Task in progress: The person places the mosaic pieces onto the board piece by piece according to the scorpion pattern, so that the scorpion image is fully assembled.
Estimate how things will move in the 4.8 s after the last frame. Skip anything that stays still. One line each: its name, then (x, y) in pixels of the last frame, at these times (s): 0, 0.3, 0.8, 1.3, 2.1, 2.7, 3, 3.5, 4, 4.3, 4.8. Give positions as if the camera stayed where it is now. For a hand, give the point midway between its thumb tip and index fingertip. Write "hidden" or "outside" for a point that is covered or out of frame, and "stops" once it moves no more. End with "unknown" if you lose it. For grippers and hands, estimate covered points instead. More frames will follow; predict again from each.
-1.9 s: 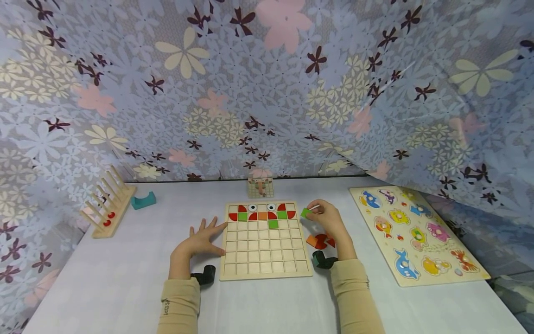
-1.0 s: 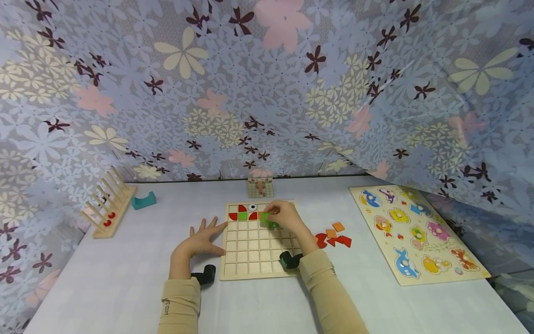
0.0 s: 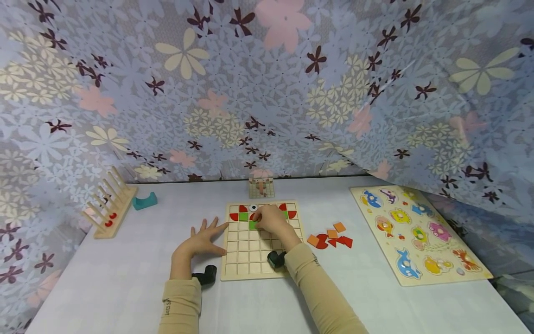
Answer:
red quarter-circle tile: (322, 237) (322, 237) (322, 237) (322, 237) (322, 237) (322, 237) (321, 236) (321, 224) (293, 221) (277, 228) (274, 233)
right hand: (261, 224) (264, 220) (285, 213) (308, 210) (340, 227) (326, 234) (325, 236) (322, 227) (296, 219) (284, 226) (281, 230)

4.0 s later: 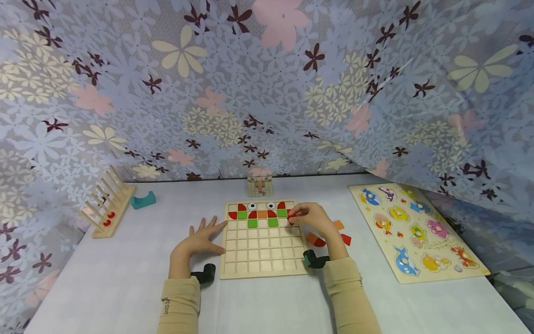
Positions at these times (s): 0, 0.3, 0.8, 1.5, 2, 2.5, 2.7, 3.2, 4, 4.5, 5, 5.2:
red quarter-circle tile: (292, 220) (276, 227) (273, 231) stops
red quarter-circle tile: (319, 242) (319, 242) (319, 242) (319, 242) (319, 242) (318, 242) (317, 240) (318, 237) (263, 223) (252, 230) stops
right hand: (295, 218) (283, 224) (280, 228) (293, 223) (325, 226) (324, 239) (321, 240) (320, 237) (268, 223) (258, 229) stops

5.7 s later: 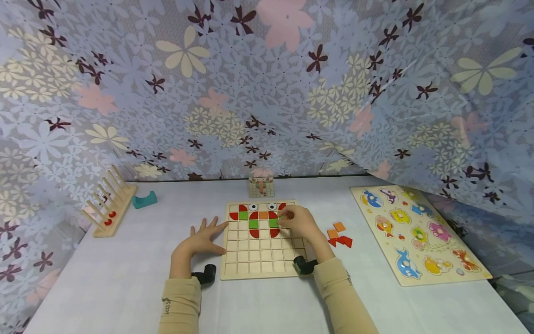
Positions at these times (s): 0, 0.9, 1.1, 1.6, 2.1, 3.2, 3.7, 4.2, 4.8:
orange square tile: (339, 226) hidden hidden (337, 225) (325, 214) (267, 222) stops
right hand: (285, 219) (332, 216) (337, 220) (338, 220) (327, 213) (274, 217) (272, 222) (273, 220) (311, 210)

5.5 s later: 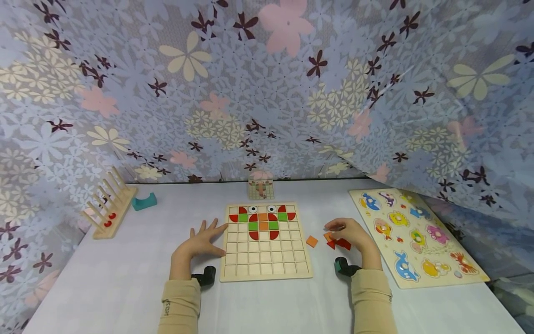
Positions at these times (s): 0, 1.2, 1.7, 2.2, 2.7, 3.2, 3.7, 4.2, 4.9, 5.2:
orange square tile: (329, 237) (316, 221) (293, 224) (266, 231) (264, 235) stops
orange square tile: (312, 241) (312, 241) (312, 241) (312, 241) (312, 241) (312, 241) (312, 241) (312, 241) (318, 226) (313, 218)
right hand: (333, 230) (322, 220) (298, 220) (273, 227) (271, 232) (275, 230) (304, 226) (317, 240) (320, 224) (317, 215)

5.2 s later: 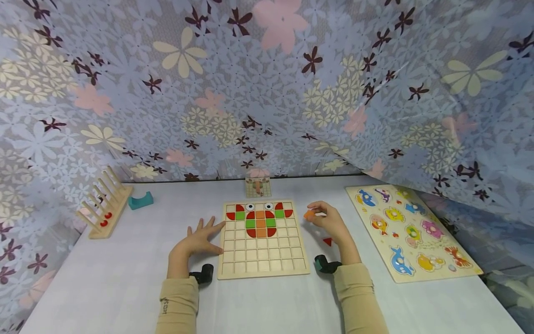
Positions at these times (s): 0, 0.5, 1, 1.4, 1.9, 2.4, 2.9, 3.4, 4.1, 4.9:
orange square tile: (310, 215) (298, 215) (264, 234) (262, 242) stops
red quarter-circle tile: (343, 239) (343, 239) (343, 239) (343, 239) (343, 239) (343, 239) (341, 238) (339, 236) (316, 222) (263, 248)
right hand: (314, 211) (301, 212) (273, 230) (269, 239) (270, 241) (282, 232) (316, 232) (340, 239) (318, 220) (271, 246)

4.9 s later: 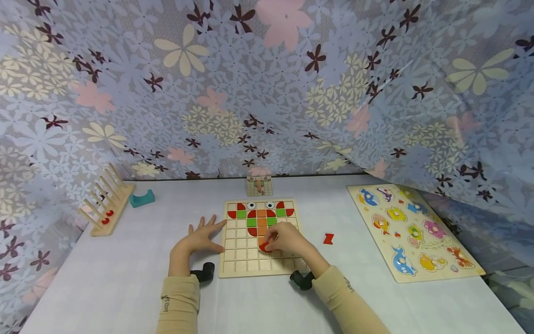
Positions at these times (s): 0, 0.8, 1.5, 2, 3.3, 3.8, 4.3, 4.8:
red triangle tile: (330, 236) (330, 236) (330, 236) (330, 236) (327, 233) (300, 221) (275, 249) (273, 255)
right hand: (272, 245) (271, 249) (273, 247) (296, 229) (332, 233) (307, 220) (282, 244) (280, 252)

